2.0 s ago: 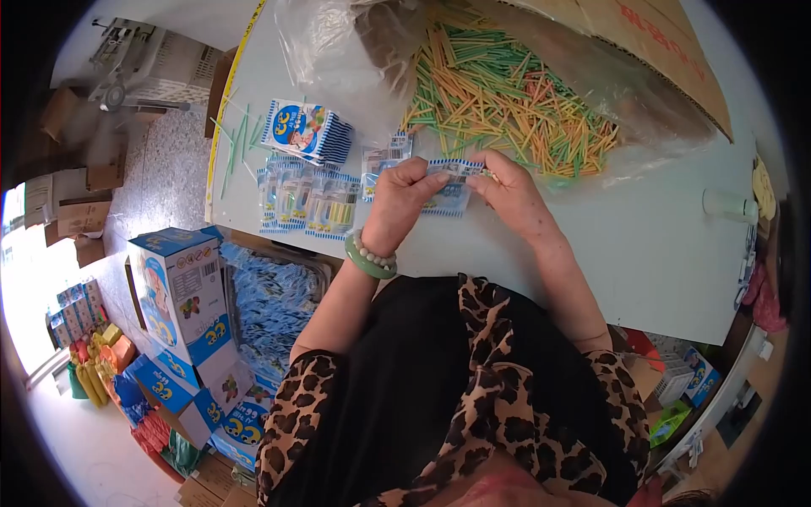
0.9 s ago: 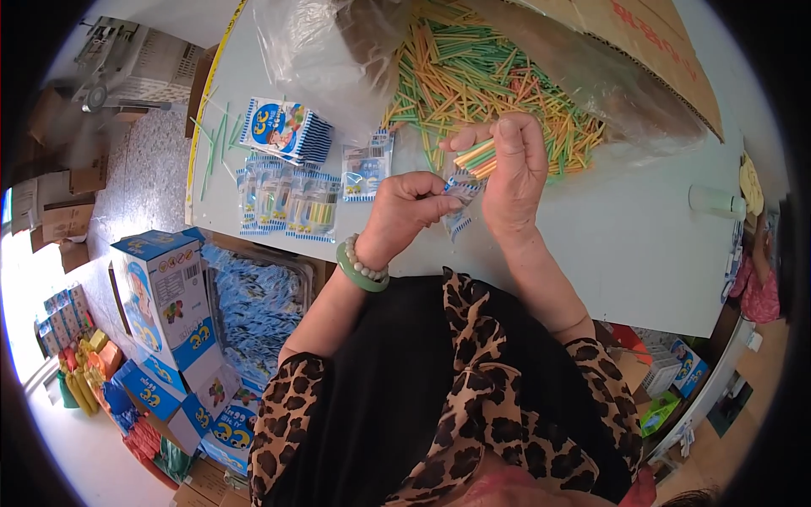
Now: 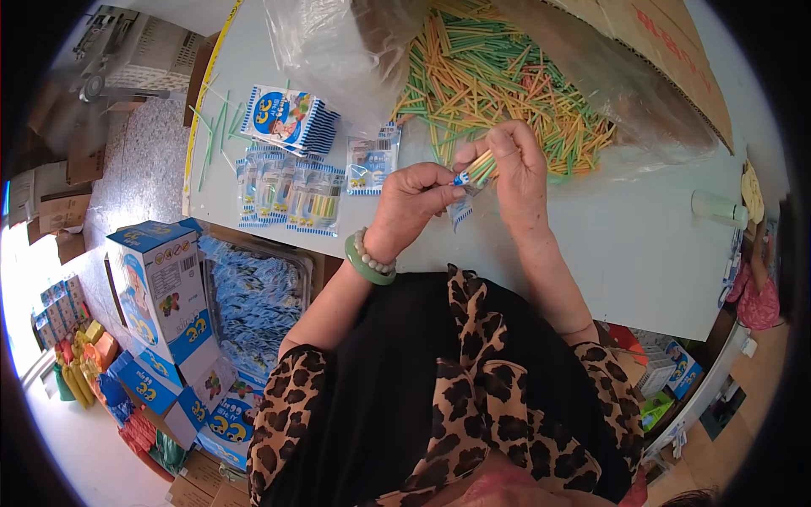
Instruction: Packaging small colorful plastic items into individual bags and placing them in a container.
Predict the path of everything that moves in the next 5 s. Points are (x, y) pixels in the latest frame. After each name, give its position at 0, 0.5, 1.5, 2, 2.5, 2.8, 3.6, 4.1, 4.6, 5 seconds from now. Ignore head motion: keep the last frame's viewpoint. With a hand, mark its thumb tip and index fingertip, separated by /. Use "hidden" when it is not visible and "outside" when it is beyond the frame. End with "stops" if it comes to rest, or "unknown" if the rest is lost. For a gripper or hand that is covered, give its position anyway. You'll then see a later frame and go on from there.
blue-edged clear candy bag: (461, 200) (465, 205) (365, 202) hidden hidden hidden hidden hidden hidden hidden
bunch of colorful straws: hidden hidden hidden hidden hidden hidden (488, 77) (467, 99) (445, 123) (487, 152)
left hand: (461, 193)/(458, 191) (469, 192)/(471, 186) (371, 201)/(367, 201) (370, 171)/(348, 172) (380, 166)/(355, 157) (381, 167)/(357, 157) (380, 166)/(356, 150) (450, 143)/(445, 110) (449, 140)/(454, 121) (477, 187)/(486, 149)
right hand: (491, 131)/(484, 141) (459, 154)/(453, 157) (418, 222)/(414, 218) (507, 149)/(503, 140) (416, 112)/(423, 100) (412, 96)/(417, 82) (482, 92)/(496, 90) (443, 153)/(442, 140) (440, 153)/(445, 142) (473, 157)/(479, 144)

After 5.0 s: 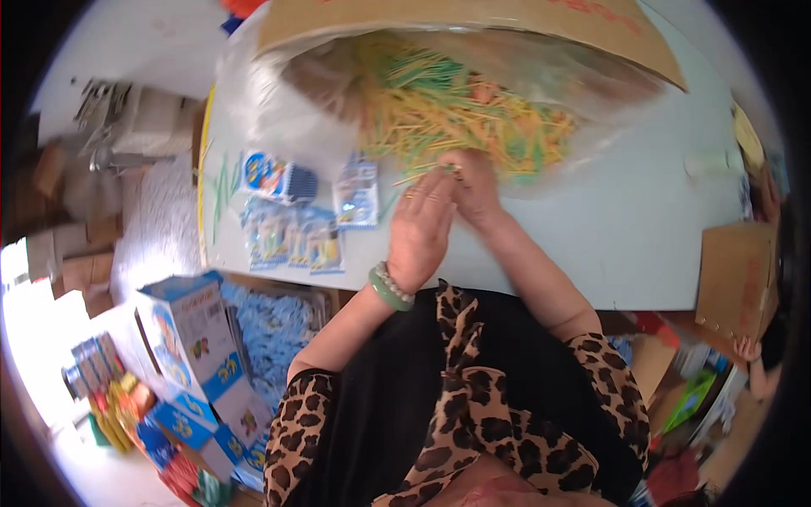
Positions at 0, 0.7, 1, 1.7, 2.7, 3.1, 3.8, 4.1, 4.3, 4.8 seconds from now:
bunch of colorful straws: (450, 170) (455, 165) (463, 168) (461, 163) (427, 172) (425, 167) (420, 156) (430, 160) (430, 163) (434, 150)
blue-edged clear candy bag: hidden hidden (360, 189) (366, 187) (400, 197) (371, 194) (409, 204) (409, 201) (409, 200) (410, 189)
blue cartoon-printed candy bag: hidden hidden hidden hidden (391, 213) (423, 221) stops
left hand: (443, 204)/(440, 168) (375, 196)/(356, 186) (359, 197)/(329, 193) (351, 188)/(345, 202) (399, 198)/(402, 194) (375, 185)/(364, 201) (421, 203)/(392, 215) (421, 198)/(404, 209) (419, 200)/(405, 208) (421, 191)/(421, 189)
right hand: (438, 178)/(440, 164) (438, 166)/(441, 149) (440, 169)/(445, 145) (449, 160)/(446, 153) (411, 181)/(407, 175) (397, 207)/(392, 174) (418, 128)/(413, 131) (433, 137)/(429, 144) (435, 138)/(433, 146) (415, 153)/(410, 161)

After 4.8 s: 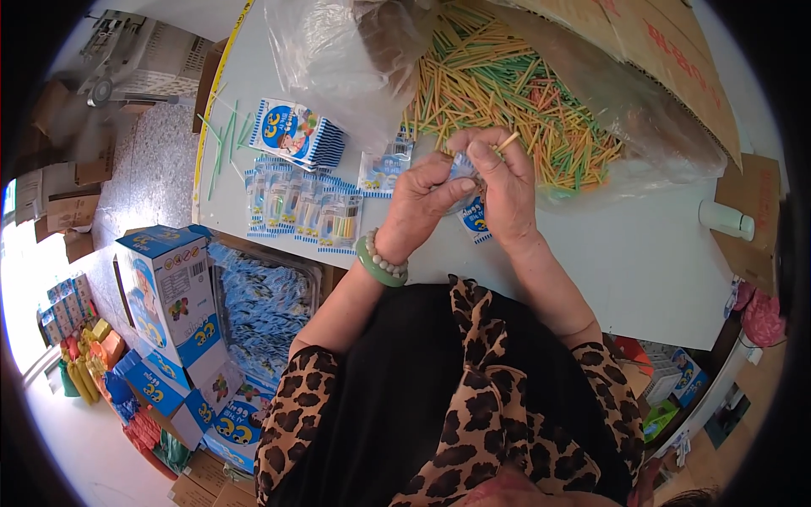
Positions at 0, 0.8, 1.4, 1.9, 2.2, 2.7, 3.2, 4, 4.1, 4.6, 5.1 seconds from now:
blue-edged clear candy bag: (461, 180) (437, 191) (355, 234) (308, 226) stops
blue cartoon-printed candy bag: (476, 219) (476, 219) (462, 217) (469, 204) (475, 204) (435, 203) (432, 200) (497, 160) (508, 172) (462, 152) (442, 181)
left hand: (471, 184)/(470, 181) (430, 176)/(447, 175) (351, 230)/(361, 224) (411, 210)/(405, 198) (460, 201)/(452, 185) (436, 188)/(438, 189) (433, 187)/(438, 188) (490, 159)/(497, 144) (490, 169)/(496, 156) (458, 149)/(458, 141) (431, 164)/(427, 172)
right hand: (479, 144)/(468, 150) (460, 174)/(442, 152) (459, 187)/(446, 177) (484, 198)/(494, 185) (490, 189)/(488, 193) (491, 126)/(493, 116) (500, 93)/(507, 91) (459, 150)/(466, 130) (458, 155)/(465, 135) (473, 154)/(472, 142) (470, 166)/(471, 161)

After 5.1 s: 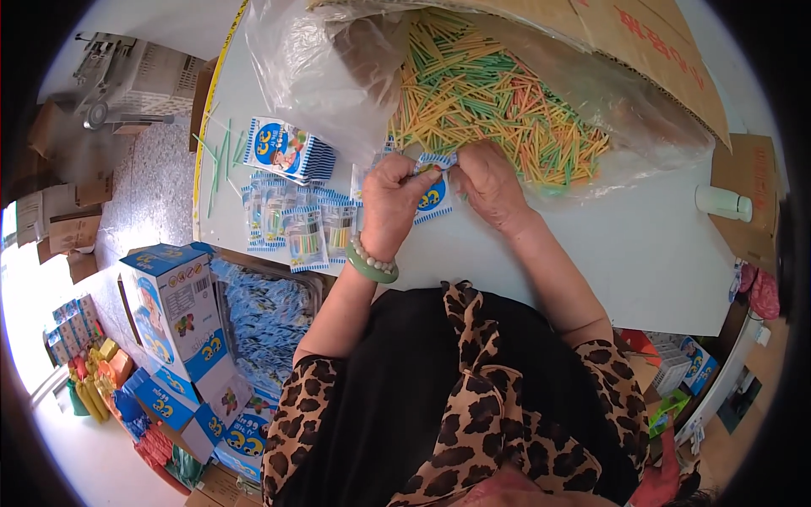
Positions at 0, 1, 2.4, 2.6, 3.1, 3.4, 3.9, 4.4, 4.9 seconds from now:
blue cartoon-printed candy bag: (432, 186) (462, 198) (474, 202) (472, 197) (464, 179) (459, 179) (406, 213) (378, 205) (349, 197)
bunch of colorful straws: hidden (480, 153) (501, 168) (493, 163) hidden hidden hidden hidden hidden
left hand: (422, 171)/(418, 179) (462, 191)/(443, 203) (475, 195)/(465, 204) (468, 197)/(457, 201) (448, 172)/(463, 171) (446, 180)/(459, 170) (400, 207)/(402, 201) (361, 186)/(366, 160) (445, 223)/(457, 194)
right hand: (460, 170)/(460, 164) (490, 128)/(487, 125) (508, 151)/(508, 152) (491, 149)/(488, 152) (475, 181)/(471, 157) (480, 183)/(477, 174) (430, 238)/(427, 228) (496, 182)/(493, 149) (473, 179)/(457, 147)

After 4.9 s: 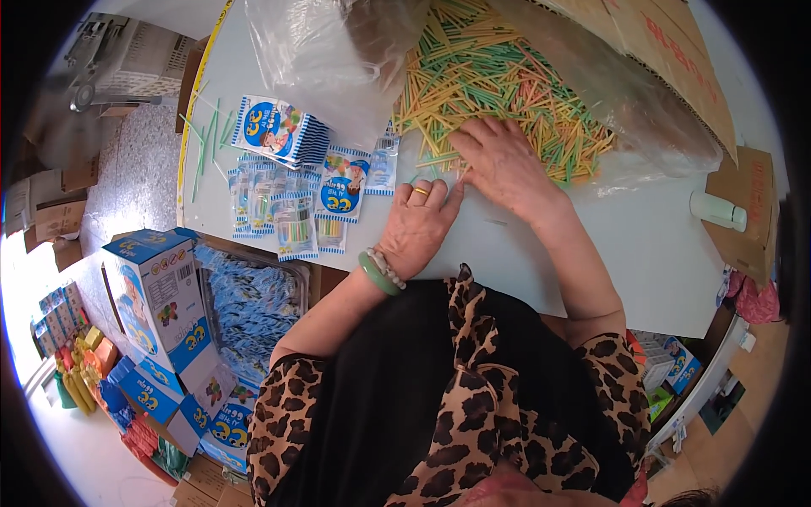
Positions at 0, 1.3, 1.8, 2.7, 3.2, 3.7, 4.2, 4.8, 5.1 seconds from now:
blue cartoon-printed candy bag: (342, 183) (342, 183) (342, 183) (342, 183) (342, 183) (342, 183) (347, 185) (353, 189) (322, 199)
bunch of colorful straws: hidden hidden hidden (519, 100) (500, 137) (495, 146) (490, 154) hidden hidden
left hand: (440, 215)/(453, 185) (440, 218)/(457, 199) (440, 218)/(456, 197) (441, 219)/(455, 199) (457, 175)/(451, 138) (485, 177)/(499, 127) (373, 155)/(345, 141) (343, 173)/(331, 172) (305, 200)/(304, 192)
right hand: (471, 171)/(457, 137) (494, 153)/(488, 139) (493, 125)/(500, 105) (508, 109)/(520, 84) (487, 143)/(490, 127) (459, 157)/(463, 137) (472, 151)/(477, 140) (468, 157)/(470, 149) (468, 157)/(469, 153)

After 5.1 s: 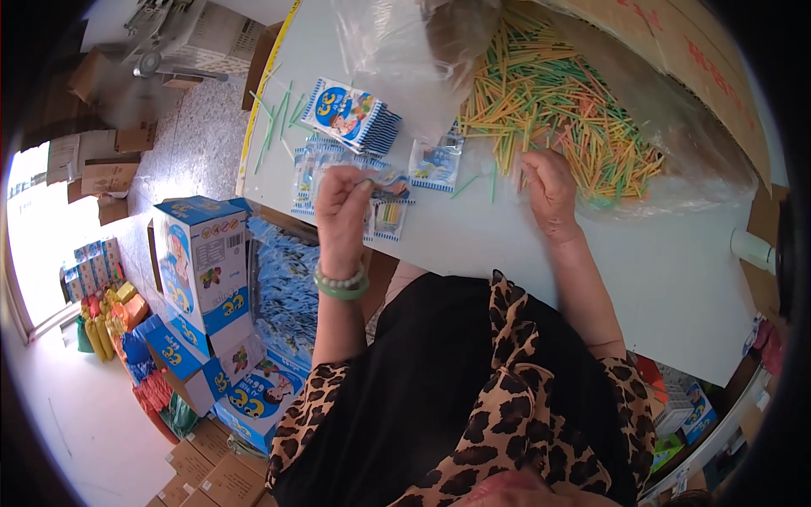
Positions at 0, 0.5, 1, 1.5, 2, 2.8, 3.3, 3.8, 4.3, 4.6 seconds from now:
blue cartoon-printed candy bag: (384, 185) (363, 194) (344, 202) stops
bunch of colorful straws: hidden hidden hidden hidden hidden (576, 188) (549, 181) (538, 181) hidden hidden
blue-edged clear candy bag: (436, 161) (436, 161) (436, 161) (440, 154) (498, 177) (505, 181) (518, 206) (521, 197) (509, 189) (514, 197)
left hand: (368, 183)/(368, 176) (374, 188)/(370, 179) (439, 152)/(416, 145) (431, 158)/(420, 155) (494, 182)/(498, 176) (495, 188)/(488, 189) (517, 205)/(513, 207) (519, 200)/(518, 200) (499, 187)/(514, 184) (497, 211)/(509, 193)
right hand: (526, 164)/(527, 160) (528, 165)/(529, 155) (523, 164)/(524, 158) (532, 162)/(530, 146) (518, 178)/(514, 176) (583, 149)/(576, 149) (571, 162)/(563, 161) (549, 159)/(539, 163) (522, 208)/(522, 176) (525, 209)/(521, 197)

